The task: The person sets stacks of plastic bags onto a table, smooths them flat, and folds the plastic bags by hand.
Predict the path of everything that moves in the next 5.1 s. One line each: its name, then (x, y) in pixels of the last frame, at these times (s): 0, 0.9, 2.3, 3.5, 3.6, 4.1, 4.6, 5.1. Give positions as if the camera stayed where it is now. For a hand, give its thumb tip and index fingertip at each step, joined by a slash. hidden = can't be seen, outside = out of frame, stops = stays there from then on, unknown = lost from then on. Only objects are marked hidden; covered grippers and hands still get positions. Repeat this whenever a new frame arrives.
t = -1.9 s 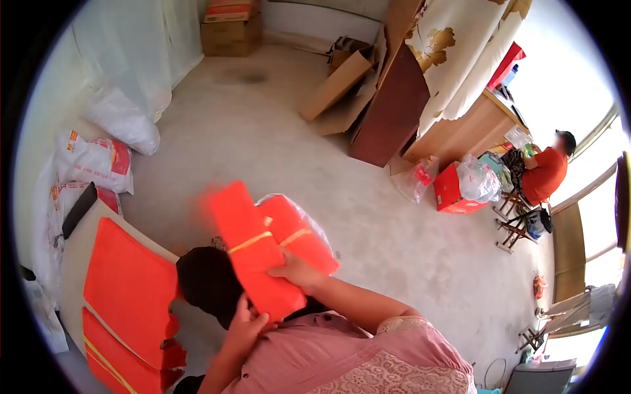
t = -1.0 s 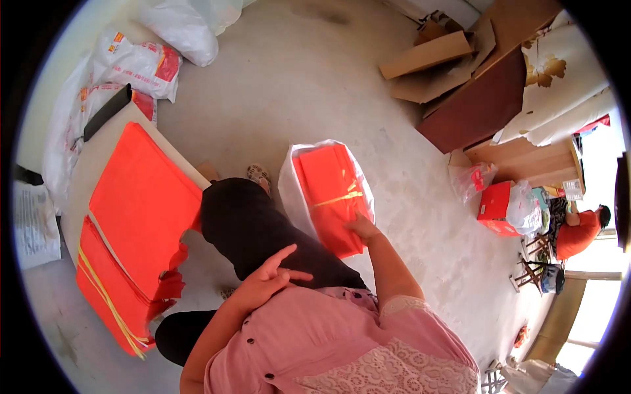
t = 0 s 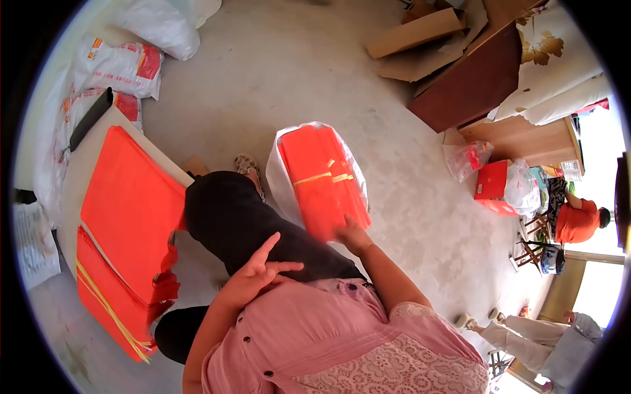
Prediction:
left hand: (273, 268)/(275, 235) (264, 270)/(274, 238) (223, 287)/(226, 281) unknown
right hand: (333, 232)/(337, 217) (319, 231)/(314, 214) (211, 225)/(200, 208) unknown

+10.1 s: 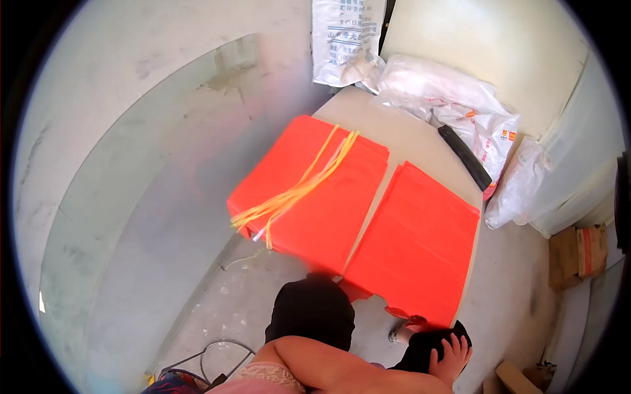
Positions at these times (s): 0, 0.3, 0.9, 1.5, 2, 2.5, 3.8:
bunch of yellow tie strips: (301, 189) (301, 189) (301, 189) (301, 189) (301, 189) (305, 187) (319, 198)
left hand: outside outside outside outside (270, 181)/(276, 182) (274, 220)/(268, 195) (373, 266)/(379, 255)

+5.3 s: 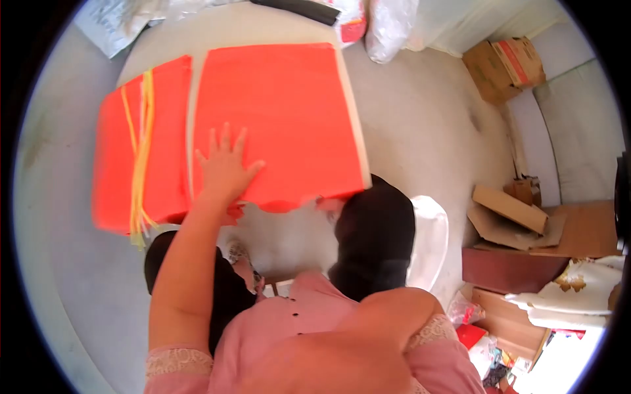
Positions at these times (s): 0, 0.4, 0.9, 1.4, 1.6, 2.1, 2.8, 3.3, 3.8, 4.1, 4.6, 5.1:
left hand: (258, 164)/(241, 129) (259, 159)/(242, 127) (259, 160)/(241, 127) (234, 160)/(222, 126) (268, 153)/(261, 115) (282, 155)/(277, 119) (281, 154)/(278, 118) (299, 197)/(310, 151) (311, 194)/(330, 162) (316, 195)/(334, 160) (326, 186)/(336, 159) (291, 157)/(295, 167)
right hand: outside outside (351, 179)/(361, 161) (343, 163)/(354, 139) (335, 151)/(345, 128) (335, 112)/(344, 93) (351, 122)/(350, 107) (349, 141)/(351, 119) (353, 166)/(358, 137) (354, 175)/(357, 142) (360, 156)/(351, 135) (363, 148)/(355, 136)

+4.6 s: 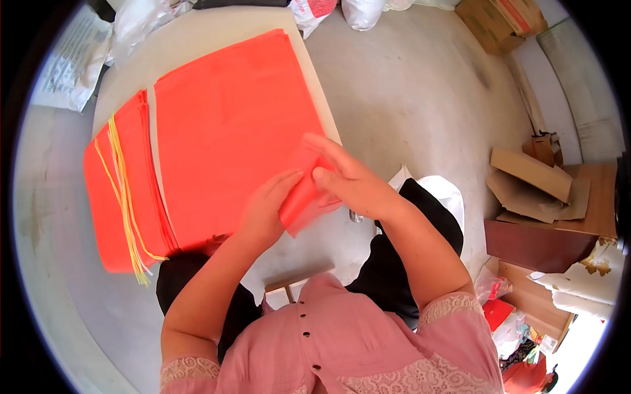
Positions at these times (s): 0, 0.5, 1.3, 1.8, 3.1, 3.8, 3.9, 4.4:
loose batch of red plastic bags: (237, 138) (239, 137) (238, 134) (240, 134) (244, 165) (252, 164) (253, 164) (239, 175)
left hand: (295, 205)/(299, 173) (253, 179)/(264, 185) (208, 156)/(230, 157) (243, 178)/(271, 197) (306, 281)/(317, 254) (271, 209)/(266, 165) (263, 199)/(254, 155) (259, 198)/(244, 156)
right hand: (316, 173)/(309, 143) (328, 154)/(321, 138) (314, 119)/(305, 115) (301, 107)/(295, 101) (300, 101)/(299, 97) (303, 109)/(303, 103) (304, 112)/(305, 106) (286, 131)/(286, 121)

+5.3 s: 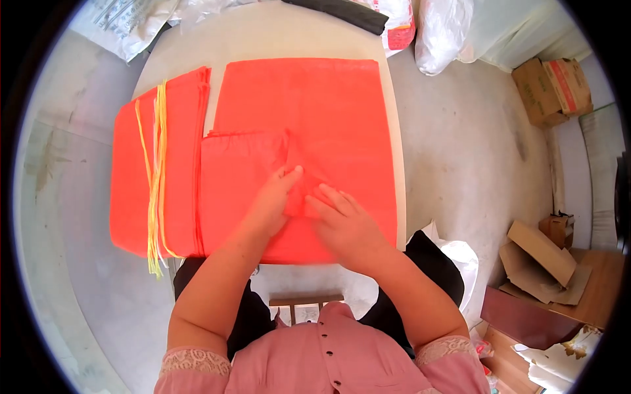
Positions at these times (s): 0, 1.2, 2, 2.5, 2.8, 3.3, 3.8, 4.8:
left hand: (290, 164)/(302, 165) (304, 168)/(314, 164) (308, 175)/(305, 155) (310, 179)/(305, 156) (313, 182)/(303, 161) (320, 187)/(318, 164) stops
right hand: (326, 233)/(318, 218) (355, 201)/(337, 172) (332, 184)/(331, 155) (346, 200)/(347, 183) (352, 195)/(353, 176) (328, 205)/(332, 175) (336, 197)/(336, 172) (347, 191)/(348, 168)

